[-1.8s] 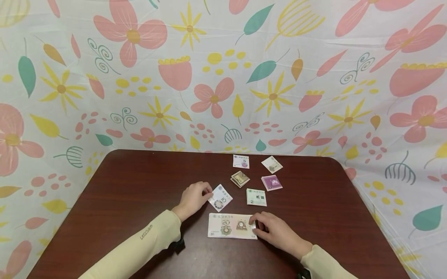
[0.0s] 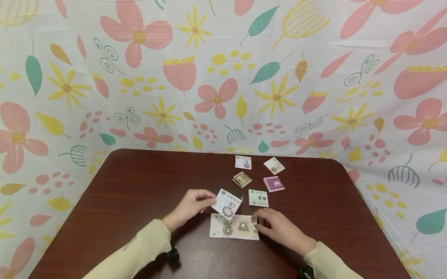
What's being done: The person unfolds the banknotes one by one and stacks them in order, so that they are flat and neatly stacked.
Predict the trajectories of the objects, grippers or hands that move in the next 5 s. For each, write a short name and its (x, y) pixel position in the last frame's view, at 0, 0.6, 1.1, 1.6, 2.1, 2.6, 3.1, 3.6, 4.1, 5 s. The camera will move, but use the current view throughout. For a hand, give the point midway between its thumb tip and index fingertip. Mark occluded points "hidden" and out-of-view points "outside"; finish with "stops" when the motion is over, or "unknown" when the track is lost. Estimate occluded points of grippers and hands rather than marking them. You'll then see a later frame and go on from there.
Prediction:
blue 10 banknote: (226, 204) (235, 218) (238, 213) (238, 208) (240, 209) (238, 218) (235, 225) stops
left hand: (224, 201) (231, 211) (227, 207) (224, 205) (225, 208) (226, 216) (225, 225) stops
right hand: (261, 223) (259, 215) (263, 220) (268, 213) (269, 210) (265, 218) (261, 226) (259, 225) (259, 225) (261, 229)

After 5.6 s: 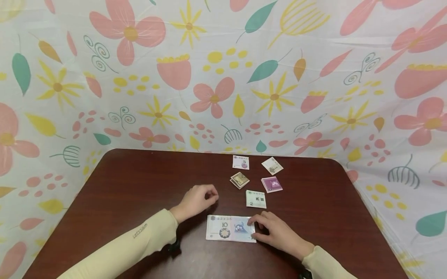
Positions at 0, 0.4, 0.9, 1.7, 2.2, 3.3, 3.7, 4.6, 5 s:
light purple 5 banknote: (241, 162) (241, 162) (241, 162) (240, 163) (237, 163) (218, 166) (217, 173) (229, 205) (238, 227)
left hand: (225, 198) (231, 176) (239, 161) (239, 165) (235, 167) (219, 171) (217, 178) (228, 207) (234, 226)
right hand: (257, 231) (257, 231) (257, 231) (257, 233) (257, 233) (258, 232) (258, 232) (260, 223) (260, 214)

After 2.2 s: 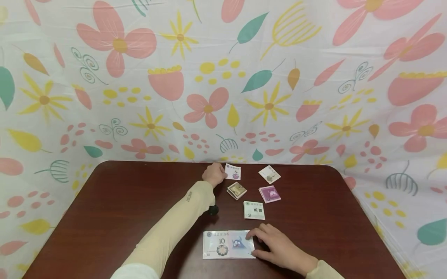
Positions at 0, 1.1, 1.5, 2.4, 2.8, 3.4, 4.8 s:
light purple 5 banknote: (233, 172) (213, 176) (212, 184) (226, 217) (235, 241) (236, 235) (228, 243)
left hand: (232, 175) (214, 180) (213, 188) (225, 219) (231, 239) (223, 236) (216, 239)
right hand: (255, 246) (256, 245) (257, 245) (258, 235) (258, 226) (263, 234) (256, 242)

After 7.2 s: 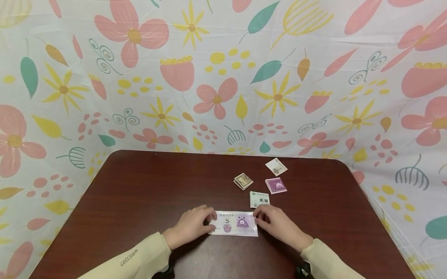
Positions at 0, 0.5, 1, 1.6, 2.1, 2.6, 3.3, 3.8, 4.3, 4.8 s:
green 2 banknote: (260, 199) (260, 199) (260, 200) (261, 198) (254, 203) (245, 208) (248, 207) (244, 207) (241, 206) (240, 208)
left hand: (222, 224) (222, 224) (222, 224) (222, 225) (226, 219) (240, 205) (245, 207) (242, 206) (239, 203) (236, 206)
right hand: (262, 218) (273, 199) (274, 200) (279, 196) (271, 200) (264, 204) stops

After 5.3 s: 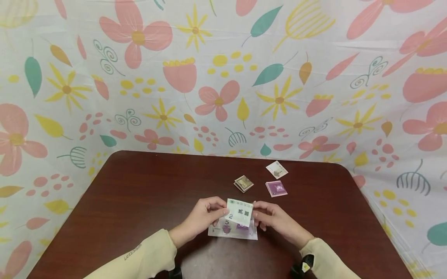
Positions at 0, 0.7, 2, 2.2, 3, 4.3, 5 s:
green 2 banknote: (239, 212) (240, 209) (235, 225) stops
left hand: (235, 211) (226, 209) (223, 224) stops
right hand: (258, 212) (267, 209) (258, 227) (258, 227) (265, 220) (295, 173) (291, 172)

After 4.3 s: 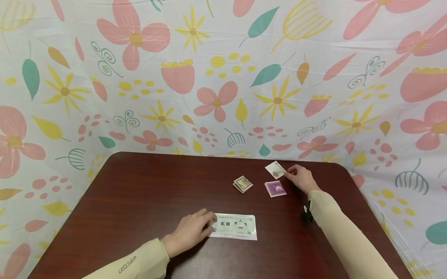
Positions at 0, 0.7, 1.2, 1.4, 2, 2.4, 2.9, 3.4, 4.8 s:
pale olive 1 banknote: (276, 170) (276, 169) (277, 168) (279, 164) (259, 194) (246, 218) (241, 229) (235, 229) (229, 224)
left hand: (222, 225) (223, 225) (222, 225) (222, 226) (223, 227) (222, 226) (222, 226) (225, 222) (226, 216)
right hand: (294, 173) (290, 172) (294, 170) (295, 167) (278, 192) (263, 212) (256, 221) (251, 220) (252, 215)

